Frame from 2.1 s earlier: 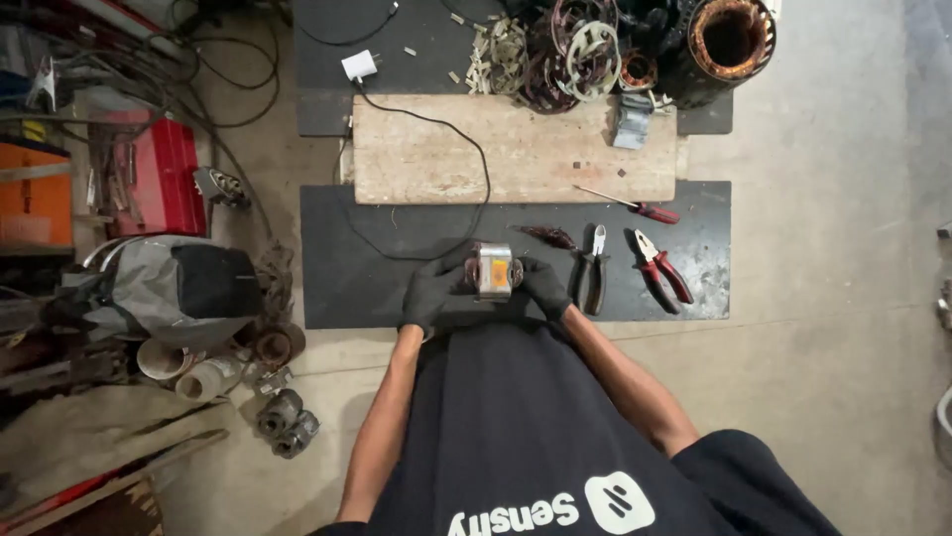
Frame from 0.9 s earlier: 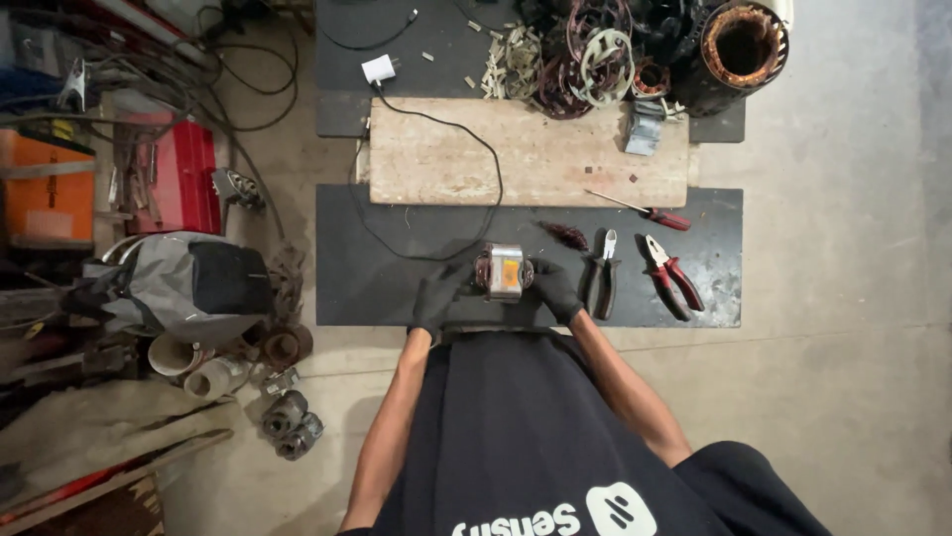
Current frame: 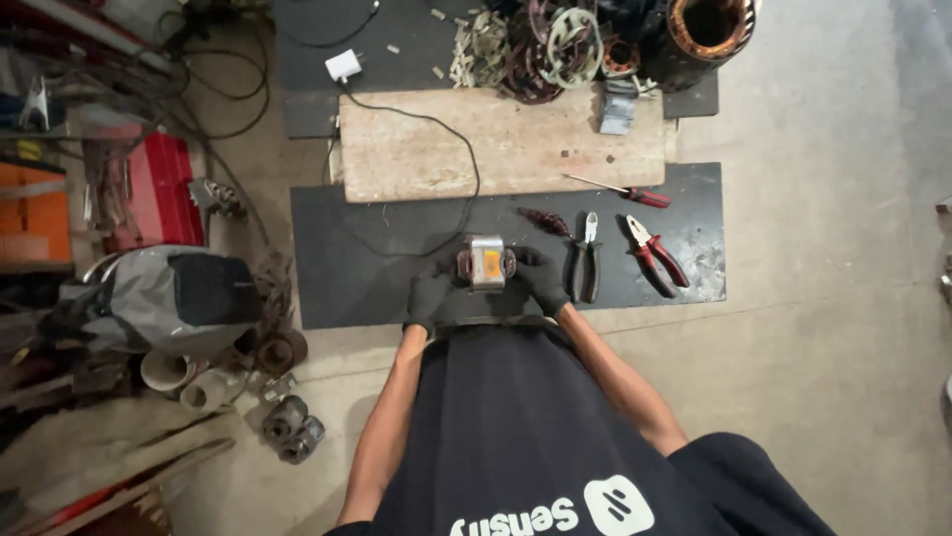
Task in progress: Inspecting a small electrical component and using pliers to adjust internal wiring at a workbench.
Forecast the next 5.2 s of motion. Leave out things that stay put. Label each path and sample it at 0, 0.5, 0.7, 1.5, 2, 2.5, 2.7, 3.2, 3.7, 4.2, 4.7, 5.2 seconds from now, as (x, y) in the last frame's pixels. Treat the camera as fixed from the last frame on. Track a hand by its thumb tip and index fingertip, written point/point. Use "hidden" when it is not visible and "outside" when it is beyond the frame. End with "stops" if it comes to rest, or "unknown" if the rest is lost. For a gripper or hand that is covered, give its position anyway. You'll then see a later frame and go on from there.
left hand: (450, 272)/(450, 262) (457, 262)/(462, 270) (459, 270)/(461, 270) (474, 272)/(470, 260) (471, 276)/(469, 265) (475, 250)/(468, 247) (470, 254)/(460, 255) (461, 265)/(458, 258) (463, 270)/(463, 258) (465, 255)/(459, 249) (462, 274)/(462, 267) (465, 254)/(459, 245)
right hand: (501, 260)/(503, 250) (508, 265)/(505, 254) (516, 265)/(517, 249) (514, 275)/(516, 252) (519, 269)/(525, 249) (502, 263)/(503, 254) (504, 258)/(506, 244) (504, 264)/(501, 246) (519, 265)/(518, 255) (498, 258)/(498, 249) (513, 262)/(515, 253) (500, 261)/(499, 251)

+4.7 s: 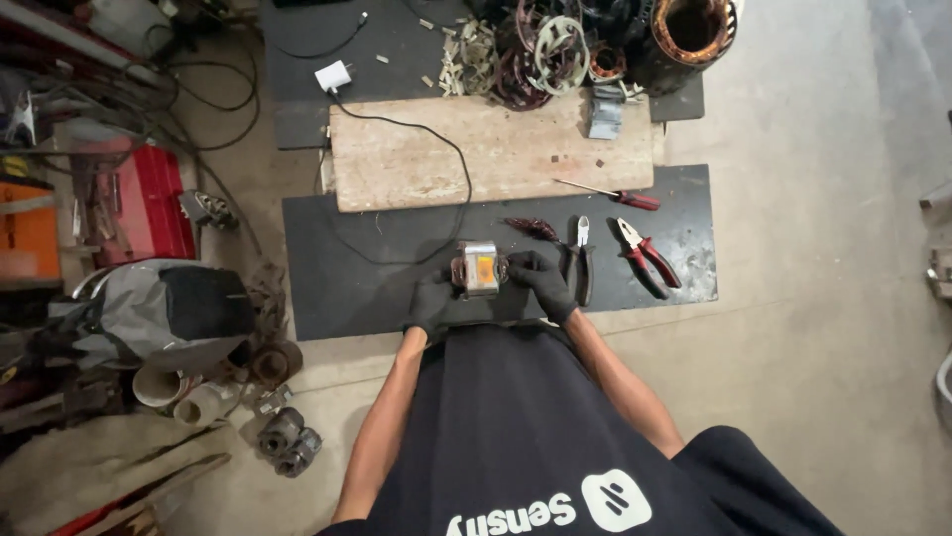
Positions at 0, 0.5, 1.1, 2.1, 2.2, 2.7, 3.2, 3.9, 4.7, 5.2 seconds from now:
left hand: (457, 280)/(457, 274) (459, 262)/(453, 252) (452, 273)/(449, 270) (467, 262)/(462, 257) (461, 269)/(461, 260) (457, 267)/(452, 265) (456, 255)/(450, 251) (456, 278)/(456, 271) (456, 273)/(454, 267) (448, 269)/(445, 269)
right hand: (507, 268)/(509, 259) (494, 267)/(493, 257) (506, 263)/(509, 258) (489, 263)/(489, 255) (495, 262)/(495, 253) (499, 271)/(502, 261) (485, 269)/(488, 262) (498, 257)/(491, 247) (507, 263)/(497, 265) (510, 255)/(504, 248)

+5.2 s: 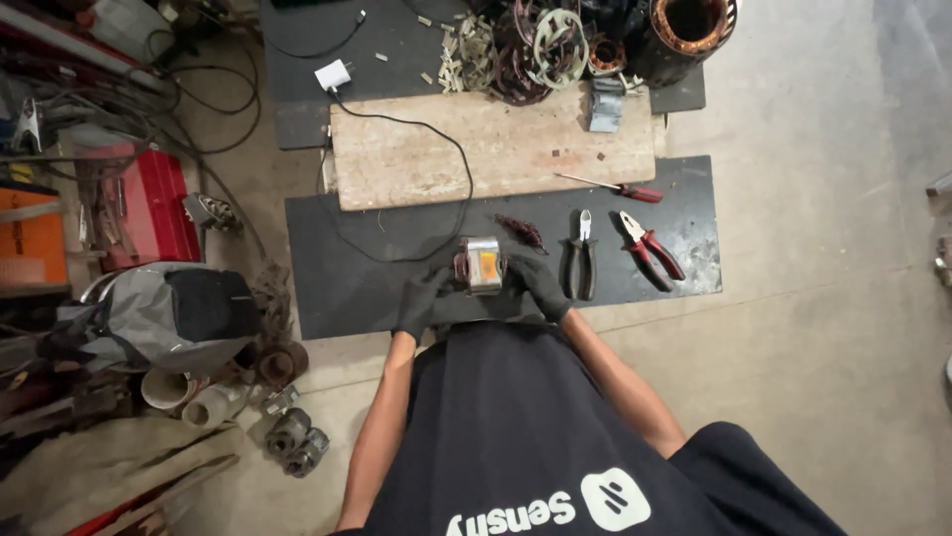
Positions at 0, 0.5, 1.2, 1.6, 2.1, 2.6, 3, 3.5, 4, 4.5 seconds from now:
left hand: (449, 268)/(447, 268) (459, 269)/(452, 266) (459, 257)/(461, 248) (442, 263)/(439, 258) (464, 275)/(462, 266) (463, 260)/(457, 259) (469, 272)/(466, 266) (470, 288)/(470, 279) (476, 291)/(470, 276) (461, 276)/(456, 269)
right hand: (510, 253)/(505, 246) (520, 253)/(514, 247) (507, 259)/(512, 251) (506, 264)/(515, 260) (516, 260)/(515, 259) (511, 256)/(511, 256) (514, 248)/(516, 246) (510, 269)/(512, 269) (514, 270)/(518, 269) (505, 265)/(503, 249)

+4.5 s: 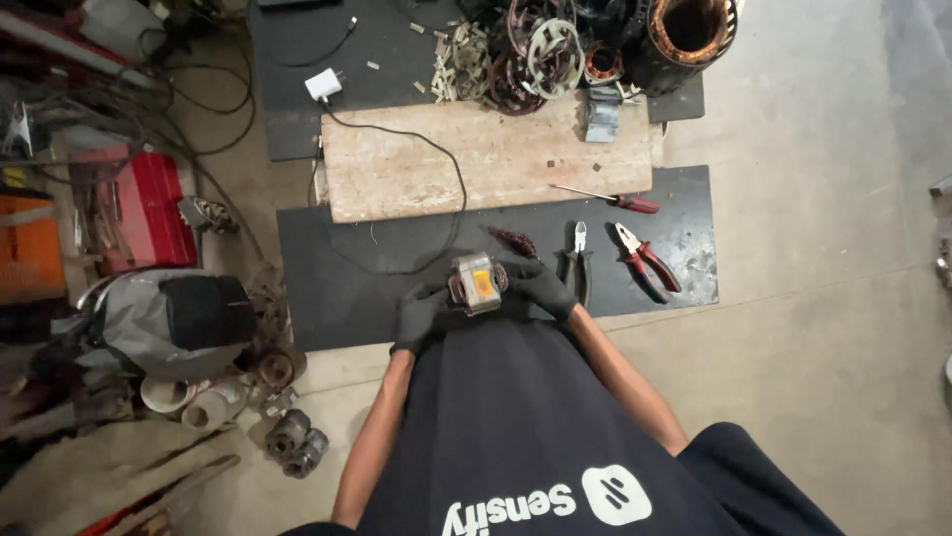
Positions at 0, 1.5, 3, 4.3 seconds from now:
bundle of dark red copper wire: (515, 241) (660, 201) (604, 268) (632, 434)
left hand: (454, 289)/(450, 281) (448, 276)/(446, 275) (590, 264)/(580, 256) (635, 352)/(646, 358)
right hand: (497, 282)/(495, 265) (653, 213)/(668, 195) (607, 273)/(617, 270) (666, 426)/(656, 433)

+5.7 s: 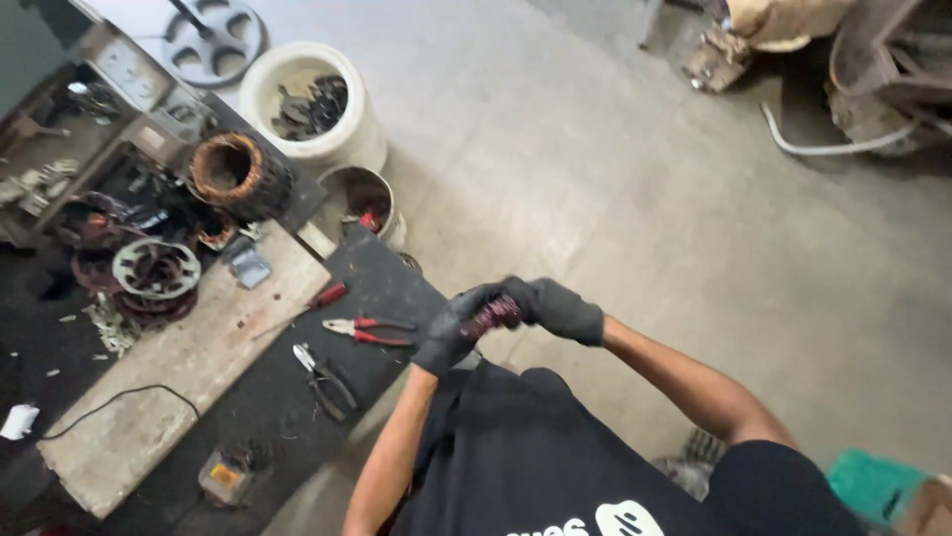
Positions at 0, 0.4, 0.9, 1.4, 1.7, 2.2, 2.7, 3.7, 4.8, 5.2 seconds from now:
bundle of dark red copper wire: (494, 314) (519, 168) (555, 235) (541, 172) (456, 163) (468, 179) (459, 167) (511, 167) (472, 204) (508, 267)
left hand: (500, 307)/(505, 289) (436, 267)/(467, 268) (390, 163)/(387, 185) (507, 256)/(499, 249) (529, 186)/(530, 197) (503, 215)/(503, 226) (513, 231)/(514, 219) (542, 218)/(536, 226) (482, 221)/(475, 263) (423, 225)/(415, 272)
right hand: (490, 282)/(507, 324) (521, 144)/(518, 188) (546, 216)/(572, 211) (512, 146)/(536, 164) (454, 148)/(472, 152) (454, 159)/(483, 155) (458, 141)/(476, 146) (490, 161)/(529, 162) (476, 187)/(483, 176) (507, 237)/(510, 230)

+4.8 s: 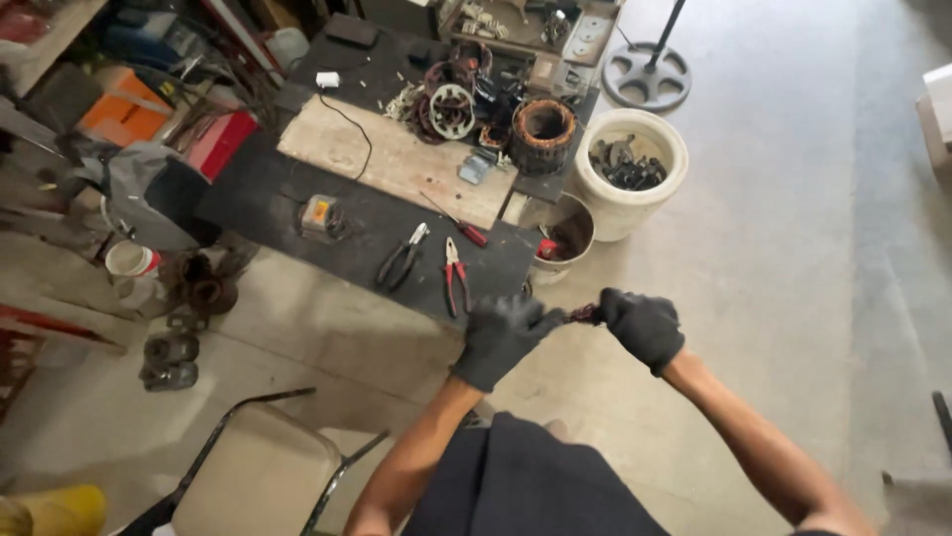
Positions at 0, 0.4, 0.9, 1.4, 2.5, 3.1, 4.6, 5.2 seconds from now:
bundle of dark red copper wire: (586, 314) (540, 366) (547, 390) (550, 357) (572, 345) (536, 220) (450, 202) (446, 202)
left hand: (566, 318)/(527, 326) (537, 263)/(497, 272) (541, 314)/(532, 309) (538, 319)/(549, 295) (557, 340)/(555, 332) (501, 309)/(484, 310) (452, 247)/(451, 240) (447, 229)/(444, 232)
right hand: (603, 312)/(617, 315) (567, 354)/(576, 356) (563, 374)/(580, 388) (535, 345)/(566, 371) (587, 385)/(586, 384) (554, 249)/(553, 257) (485, 209)/(484, 204) (461, 214)/(471, 216)

